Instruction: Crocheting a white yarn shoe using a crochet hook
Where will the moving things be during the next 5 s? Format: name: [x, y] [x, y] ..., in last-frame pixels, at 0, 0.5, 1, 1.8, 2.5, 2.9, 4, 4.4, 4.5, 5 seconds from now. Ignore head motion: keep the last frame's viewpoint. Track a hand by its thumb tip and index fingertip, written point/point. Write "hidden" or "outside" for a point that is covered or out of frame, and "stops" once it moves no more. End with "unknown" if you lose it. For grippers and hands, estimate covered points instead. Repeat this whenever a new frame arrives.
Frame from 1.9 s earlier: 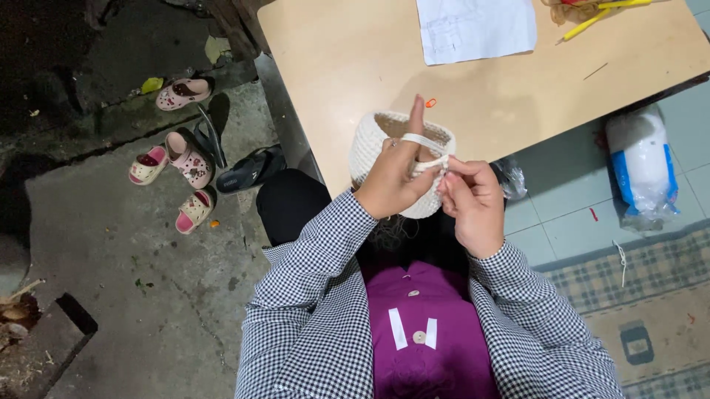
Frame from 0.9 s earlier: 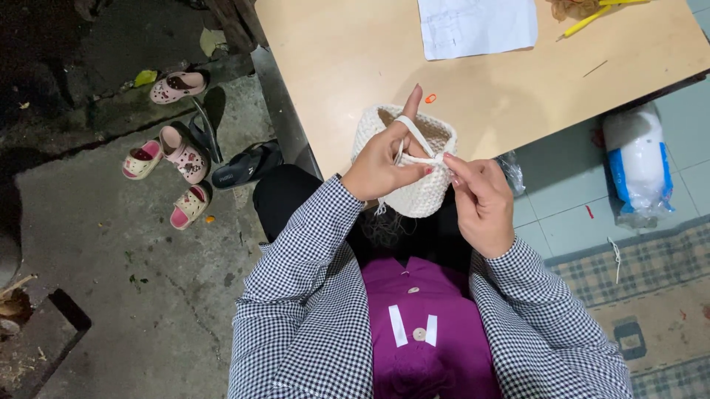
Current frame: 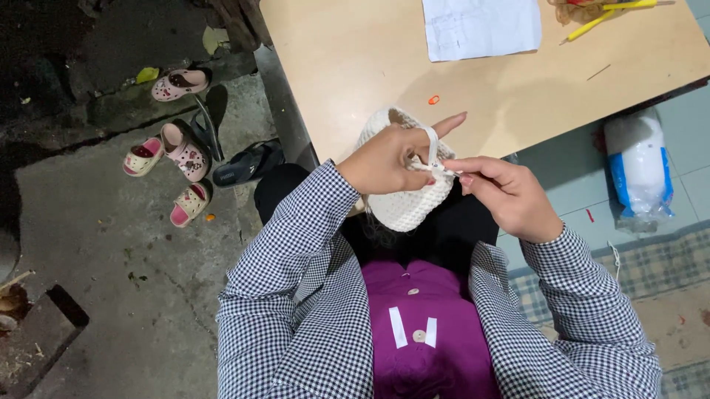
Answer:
white crocheted yarn shoe: [406, 177] [406, 182] [403, 182] [392, 165] [412, 204] [409, 206] [413, 188] [412, 193] stops
pink-handled crochet hook: [459, 174] [457, 183] [456, 178] [451, 204] [478, 188] [476, 185] [486, 173] [483, 185] [485, 191] [476, 199]
left hand: [435, 182]/[445, 154] [431, 189]/[432, 172] [437, 186]/[466, 134] [442, 180]/[442, 120] [445, 193]/[456, 101] [442, 194]/[475, 117] [439, 180]/[500, 135] [439, 189]/[507, 147] [439, 190]/[505, 154] [440, 198]/[506, 160]
right hand: [466, 181]/[448, 166] [462, 188]/[439, 171] [460, 186]/[448, 169] [449, 182]/[447, 154] [472, 190]/[474, 173] [483, 189]/[476, 187] [487, 172]/[485, 175] [492, 184]/[490, 187] [497, 190]/[487, 191] [480, 203]/[471, 196]

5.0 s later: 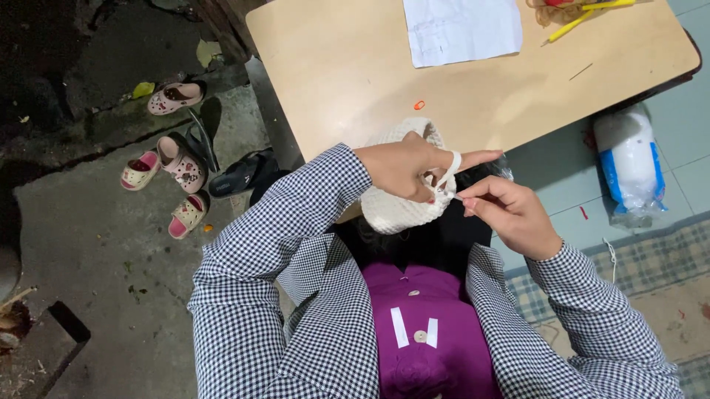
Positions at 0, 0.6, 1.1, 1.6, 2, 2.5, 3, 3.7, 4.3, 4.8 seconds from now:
white crocheted yarn shoe: [402, 197] [397, 189] [395, 168] [401, 183] [402, 164] [395, 153] [395, 153] [397, 155] stops
pink-handled crochet hook: [464, 199] hidden hidden hidden hidden [449, 181] [455, 185] [464, 184] [472, 189] [452, 197]
left hand: [428, 199]/[490, 160] [468, 176]/[435, 180] [372, 125]/[354, 123] [411, 163]/[443, 142] [405, 180]/[400, 164] [438, 186]/[413, 177] [440, 192]/[418, 183] [436, 197]/[414, 190] [436, 200]/[413, 193] [438, 200]/[426, 194]
right hand: [469, 203]/[459, 196] [452, 195]/[455, 207] [454, 179]/[425, 164] [450, 175]/[421, 166] [441, 174]/[418, 160] [450, 179]/[449, 160] [451, 182]/[450, 176] [458, 182]/[452, 182] [457, 183]/[455, 185] [453, 197]/[450, 190]

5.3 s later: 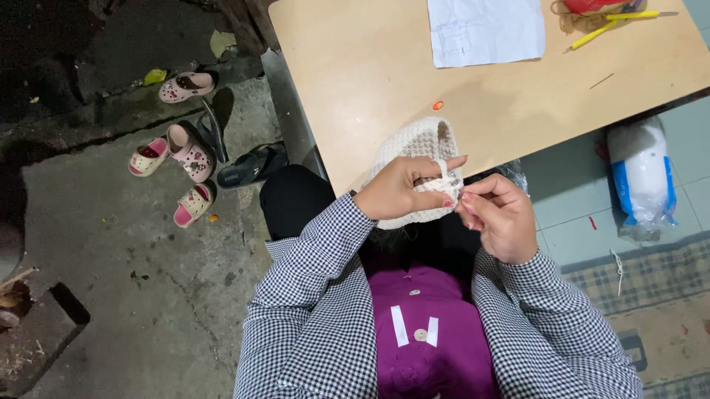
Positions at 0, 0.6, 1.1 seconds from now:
left hand: [451, 205]/[454, 185] [456, 202]/[439, 195] [454, 202]/[418, 188]

